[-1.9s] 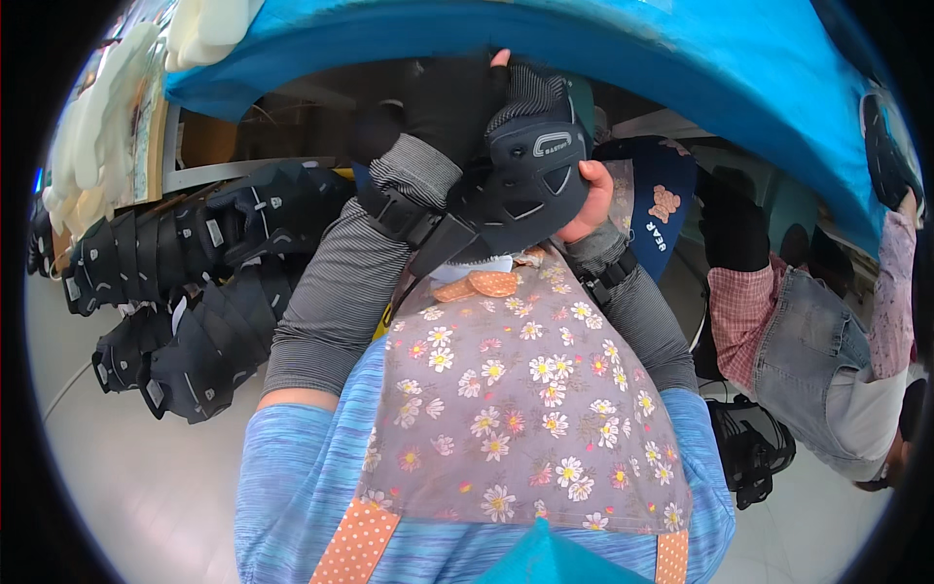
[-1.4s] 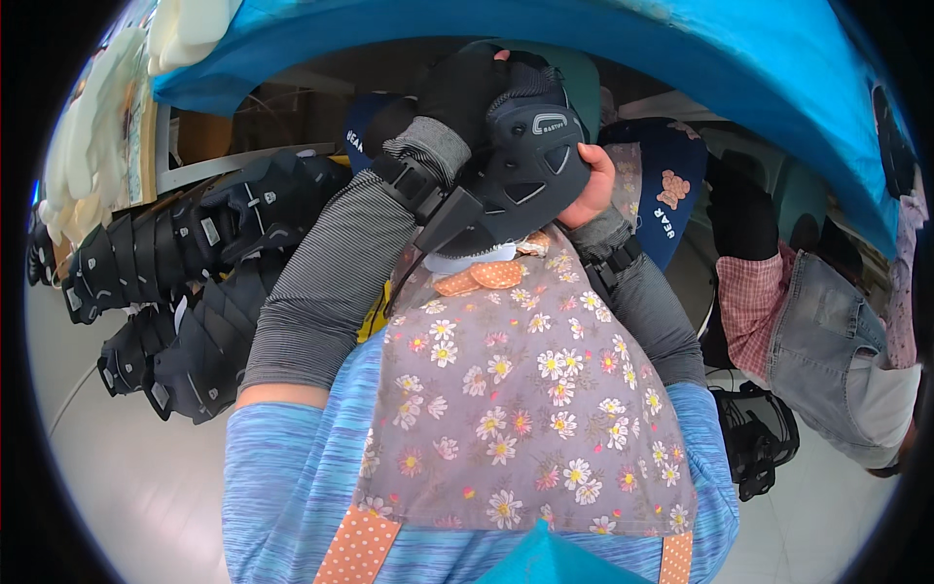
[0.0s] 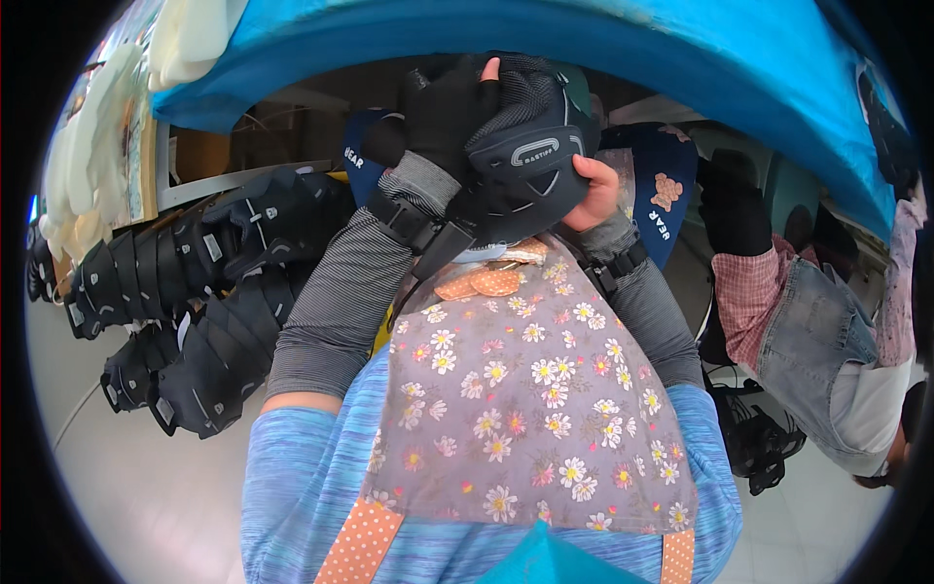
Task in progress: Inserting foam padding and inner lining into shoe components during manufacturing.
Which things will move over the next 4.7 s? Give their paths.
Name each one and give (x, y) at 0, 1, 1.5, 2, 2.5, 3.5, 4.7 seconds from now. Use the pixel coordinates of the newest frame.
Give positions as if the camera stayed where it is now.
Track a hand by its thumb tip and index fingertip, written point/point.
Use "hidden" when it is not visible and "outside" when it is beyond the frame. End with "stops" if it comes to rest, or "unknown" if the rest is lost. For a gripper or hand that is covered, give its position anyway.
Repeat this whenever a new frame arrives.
left hand: (499, 59)/(477, 63) (502, 62)/(488, 72) (497, 59)/(478, 62) (503, 62)/(485, 68) (498, 63)/(486, 64) (502, 69)/(495, 70) (298, 260)/(337, 164)
right hand: (582, 150)/(536, 132) (581, 145)/(535, 132) (582, 152)/(539, 132) (579, 148)/(531, 133) (576, 143)/(532, 132) (570, 142)/(529, 130) (715, 155)/(583, 67)

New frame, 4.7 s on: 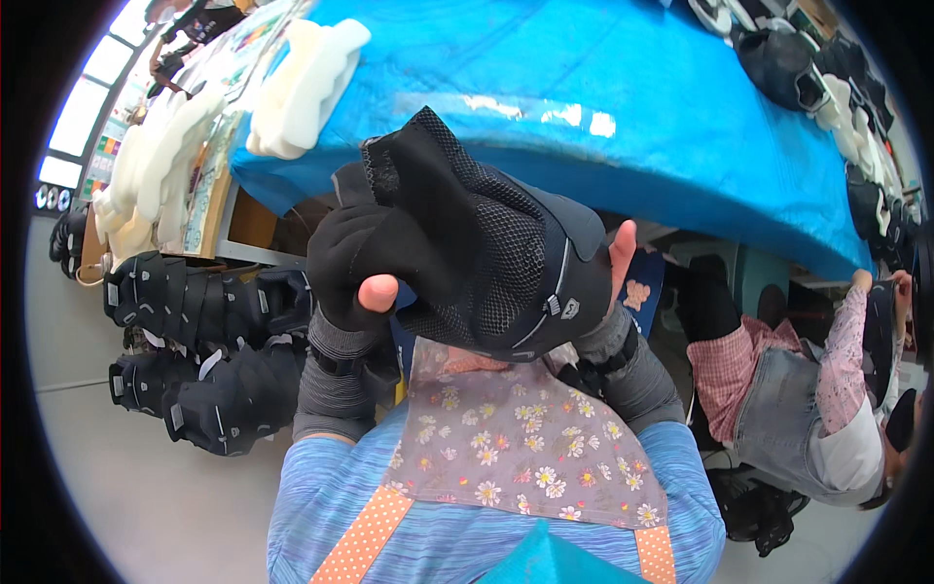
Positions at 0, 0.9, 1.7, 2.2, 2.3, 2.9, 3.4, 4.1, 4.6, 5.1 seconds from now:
black shoe upper with inner lining: (504, 260) (605, 188) (609, 238) (587, 294) (582, 303) (594, 326) (594, 343) (504, 207) (506, 228) (488, 226)
left hand: (399, 275)/(410, 246) (524, 252)/(500, 173) (529, 320)/(539, 247) (526, 388)/(506, 355) (519, 396)/(503, 369) (518, 430)/(519, 404) (509, 435)/(493, 380) (406, 214)/(434, 162) (388, 232)/(434, 182) (444, 282)/(449, 238)
right hand: (637, 245)/(551, 202) (564, 272)/(549, 208) unknown

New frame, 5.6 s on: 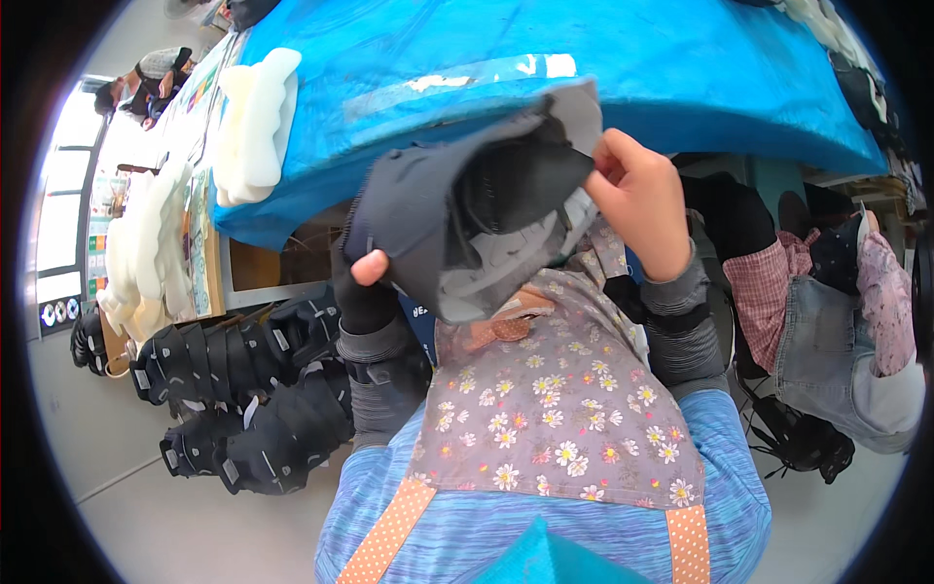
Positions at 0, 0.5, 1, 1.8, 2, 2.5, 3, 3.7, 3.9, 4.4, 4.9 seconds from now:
black shoe upper with inner lining: (474, 204) (455, 178) (437, 174) (468, 155) (476, 148) (492, 111) (510, 106) (527, 103) (525, 95) (534, 101) (533, 102)
left hand: (383, 252)/(400, 204) (372, 248)/(385, 194) (331, 220)/(362, 183) (333, 213)/(366, 178) (339, 207)/(370, 158) (401, 173)/(435, 147) (446, 143)/(427, 90) (432, 128)/(440, 92) (450, 103)/(458, 82) (448, 91)/(468, 67) (447, 92)/(462, 69)
right hand: (580, 167)/(600, 172) (493, 152)/(502, 159) (524, 179)/(536, 178) (575, 95)/(571, 115) (603, 68)/(596, 89) (461, 162)/(477, 145) (457, 169)/(467, 160) (477, 163)/(483, 152) stops

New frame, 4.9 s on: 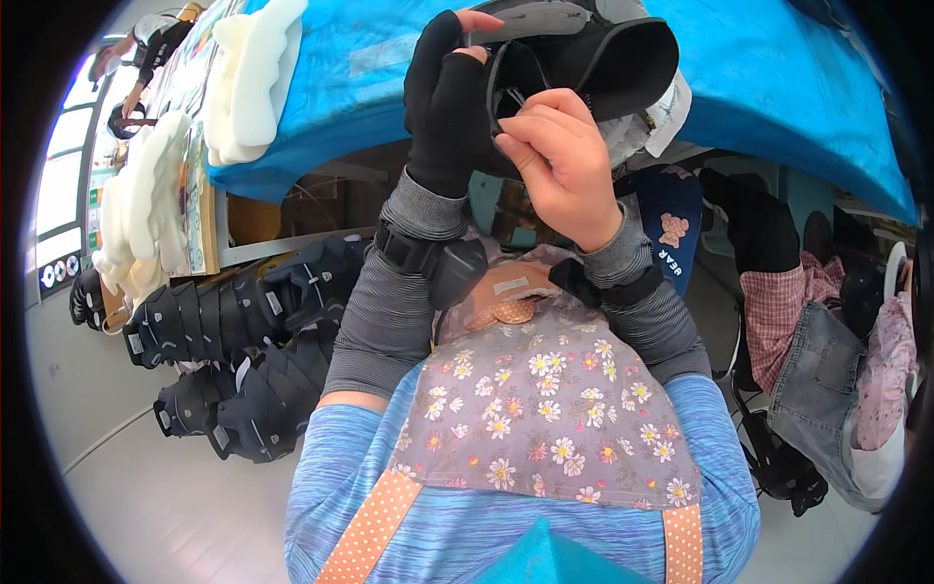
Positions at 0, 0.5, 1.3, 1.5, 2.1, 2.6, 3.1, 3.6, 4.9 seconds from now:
black shoe upper with inner lining: (572, 76) (558, 85) (485, 234) (476, 264) (478, 324) (488, 328) (500, 322) (491, 326) (490, 322)
left hand: (467, 51)/(489, 26) (425, 70)/(462, 27) (432, 300)/(454, 238) (410, 299)/(440, 236) (419, 363)/(443, 283) (441, 320)/(447, 270) (419, 318)/(442, 256) (411, 319)/(452, 270) (439, 289)/(446, 260)
right hand: (501, 139)/(505, 125) (474, 159)/(488, 148) (489, 337)/(439, 312) (510, 297)/(492, 277) (491, 346)/(481, 336) (477, 307)/(490, 303) (481, 301)/(503, 277) (472, 295)/(495, 291) (467, 308)/(498, 295)

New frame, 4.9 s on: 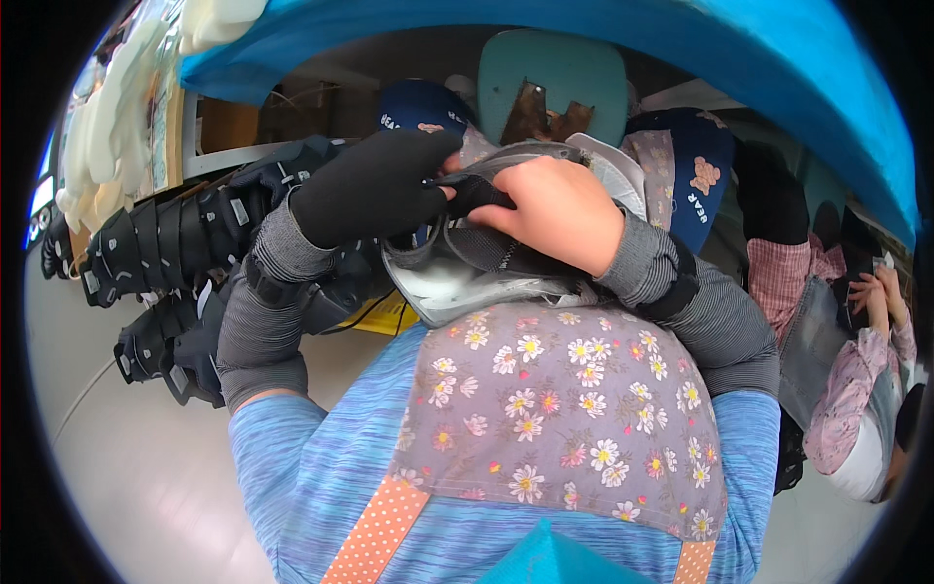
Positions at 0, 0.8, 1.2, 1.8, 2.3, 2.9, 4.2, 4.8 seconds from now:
black shoe upper with inner lining: (504, 237) (499, 242) (495, 241) (492, 240) (492, 240) (496, 240) (493, 203) (308, 147)
left hand: (444, 192)/(456, 158) (453, 193)/(442, 187) (455, 198)/(467, 171) (464, 192)/(472, 166) (482, 197)/(484, 170) (486, 172)/(487, 171) (454, 124)/(449, 108) (250, 212)/(293, 160)
right hand: (477, 217)/(514, 206) (492, 187)/(522, 190) (509, 217)/(541, 210) (523, 179)/(552, 181) (531, 192)/(558, 179) (549, 181)/(579, 186) (501, 105)/(509, 85) (440, 183)/(466, 33)

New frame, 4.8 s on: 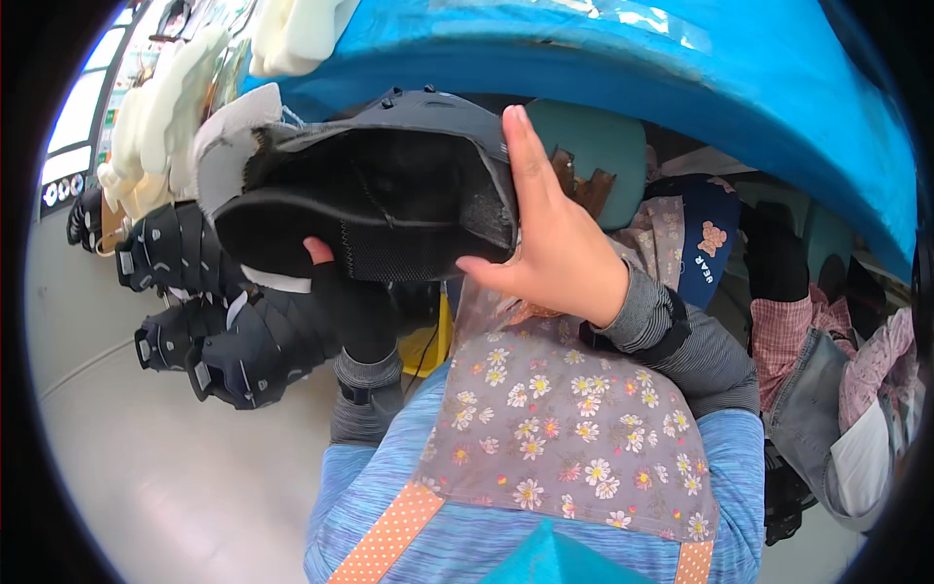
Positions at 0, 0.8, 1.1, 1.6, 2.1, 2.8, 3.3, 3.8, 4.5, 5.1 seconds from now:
black shoe upper with inner lining: (372, 190) (455, 276) (453, 279) (448, 268) (459, 274) (465, 279) (469, 283) (460, 281) stops
left hand: (305, 237)/(349, 197) (466, 266)/(460, 257) (461, 245)/(457, 223) (507, 292)/(497, 258) (484, 234)/(479, 219) (488, 226)/(486, 213) (481, 223)/(475, 218) (481, 232)/(469, 229) (470, 233)/(450, 229) (459, 237)/(439, 243)
right hand: (486, 239)/(520, 113) (533, 224)/(510, 203) (533, 223)/(512, 207) (534, 224)/(514, 213) (524, 219)/(504, 194) (508, 217)/(506, 197) (511, 223)/(487, 195) (490, 214)/(471, 193) (484, 216)/(486, 203) (487, 207)/(475, 192)

